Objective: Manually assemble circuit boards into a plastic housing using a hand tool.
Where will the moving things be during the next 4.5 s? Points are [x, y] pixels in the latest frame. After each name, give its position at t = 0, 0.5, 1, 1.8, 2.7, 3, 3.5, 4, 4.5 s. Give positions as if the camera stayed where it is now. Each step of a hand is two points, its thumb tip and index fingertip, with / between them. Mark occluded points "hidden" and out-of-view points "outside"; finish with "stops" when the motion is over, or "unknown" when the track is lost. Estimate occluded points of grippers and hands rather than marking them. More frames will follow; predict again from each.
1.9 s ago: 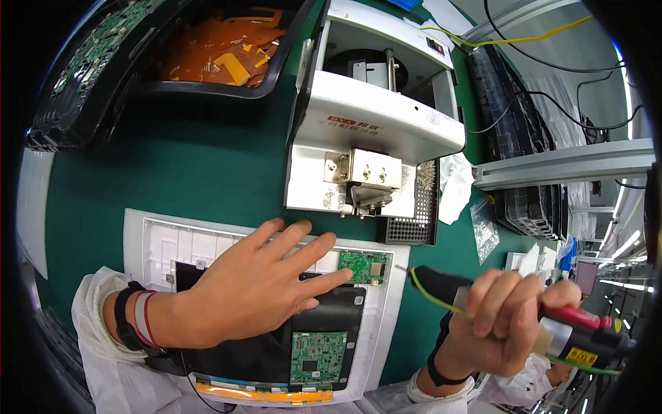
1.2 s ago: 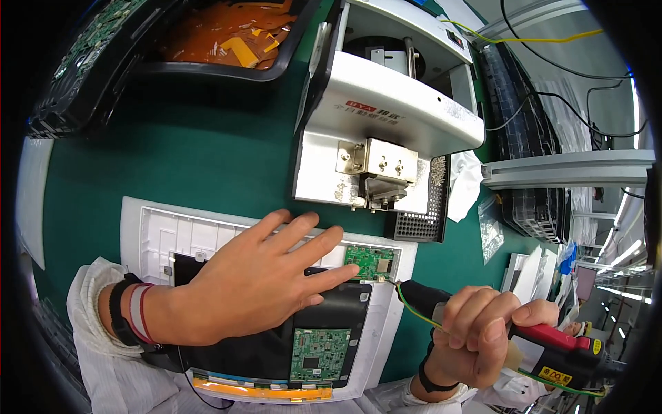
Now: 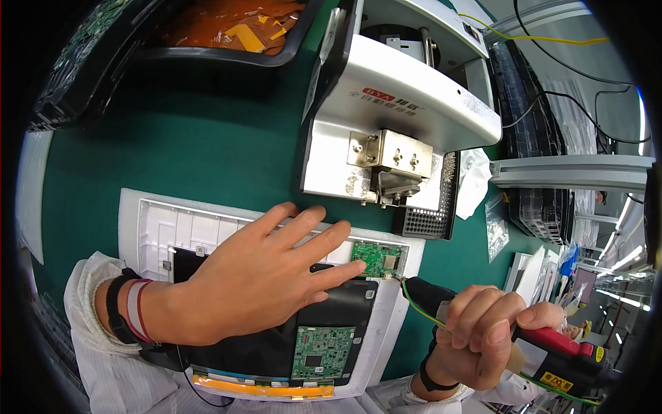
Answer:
black and red electric screwdriver: [511, 341] [525, 339] [539, 336] [566, 266] [560, 260] [559, 255] [568, 288] [462, 389] [437, 383]
right hand: [504, 322]/[528, 318] [504, 321]/[526, 322] [523, 319]/[549, 309] [553, 226]/[573, 227] [542, 224]/[567, 220] [541, 221]/[566, 220] [557, 254]/[581, 252] [460, 402]/[512, 382] [444, 386]/[487, 367]

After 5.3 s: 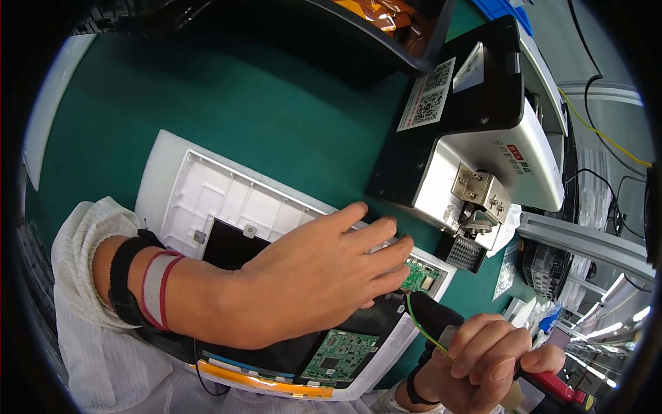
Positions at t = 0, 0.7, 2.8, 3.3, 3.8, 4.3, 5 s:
black and red electric screwdriver: [505, 375] [537, 377] hidden [580, 307] [545, 410] outside [494, 406]
left hand: [363, 301]/[397, 265] [374, 303]/[416, 270] [391, 298]/[437, 261] [382, 300]/[432, 262] [340, 309]/[365, 265] [349, 298]/[363, 263] [354, 294]/[365, 263]
right hand: [511, 372]/[541, 361] [525, 361]/[546, 353] [575, 270]/[589, 279] [579, 275]/[595, 279] [565, 398]/[580, 390] [521, 408]/[557, 398] [507, 393]/[547, 379]

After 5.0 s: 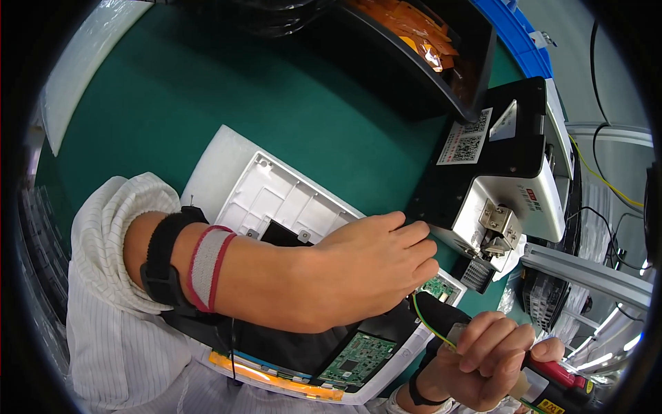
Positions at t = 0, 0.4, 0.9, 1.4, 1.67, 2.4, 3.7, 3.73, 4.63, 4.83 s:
black and red electric screwdriver: [513, 371] [511, 370] [496, 366] [528, 383] [556, 386] [602, 360] [518, 398] [518, 397] [513, 393] [513, 385]
left hand: [388, 293]/[403, 265] [392, 286]/[401, 265] [391, 278]/[397, 265] [391, 293]/[413, 266] [384, 305]/[422, 272] [377, 317]/[417, 294] [373, 306]/[410, 288] [373, 306]/[410, 288] [370, 298]/[408, 283] [370, 297]/[408, 281]
right hand: [522, 360]/[551, 347] [515, 366]/[548, 349] [501, 361]/[534, 351] [512, 354]/[537, 356] [535, 372]/[562, 357] [611, 321]/[621, 327] [521, 375]/[531, 377] [521, 375]/[531, 377] [515, 371]/[527, 374] [512, 363]/[526, 369]

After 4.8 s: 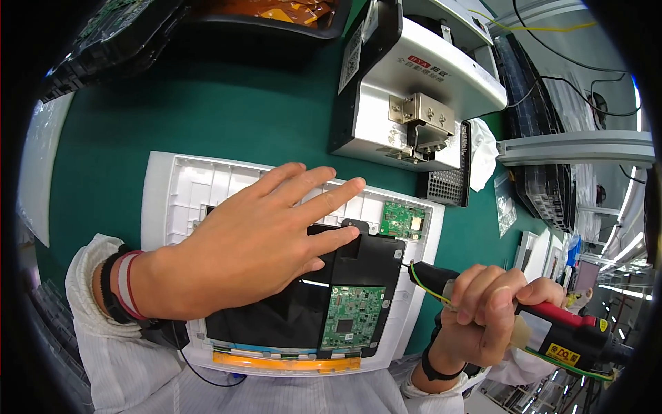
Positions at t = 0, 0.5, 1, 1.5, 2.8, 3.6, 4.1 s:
black and red electric screwdriver: [521, 320] [591, 358] [628, 275] [569, 356] hidden [449, 396] outside
right hand: [506, 292]/[532, 292] [583, 316]/[613, 303] [624, 189]/[643, 198] [571, 336]/[591, 323] [466, 407]/[490, 402] [447, 404]/[471, 402] [527, 410]/[555, 393]

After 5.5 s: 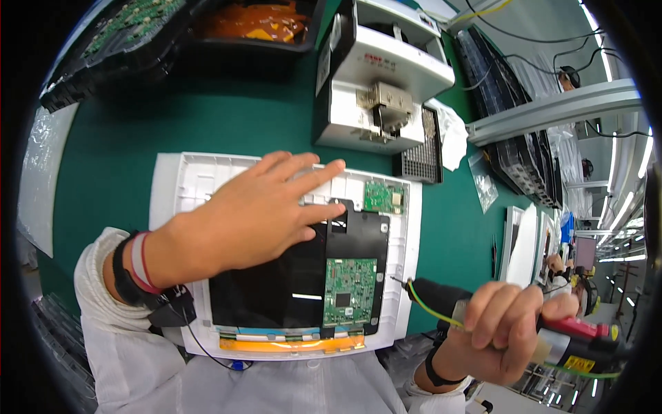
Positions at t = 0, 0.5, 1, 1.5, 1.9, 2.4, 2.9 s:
black and red electric screwdriver: [530, 331] [455, 384] [442, 381] [427, 380] [417, 387] [458, 391] [546, 374]
right hand: [528, 322]/[555, 308] [455, 390]/[481, 380] [437, 386]/[467, 377] [425, 389]/[452, 381] [416, 393]/[445, 392] [439, 383]/[467, 367] [528, 374]/[545, 344]

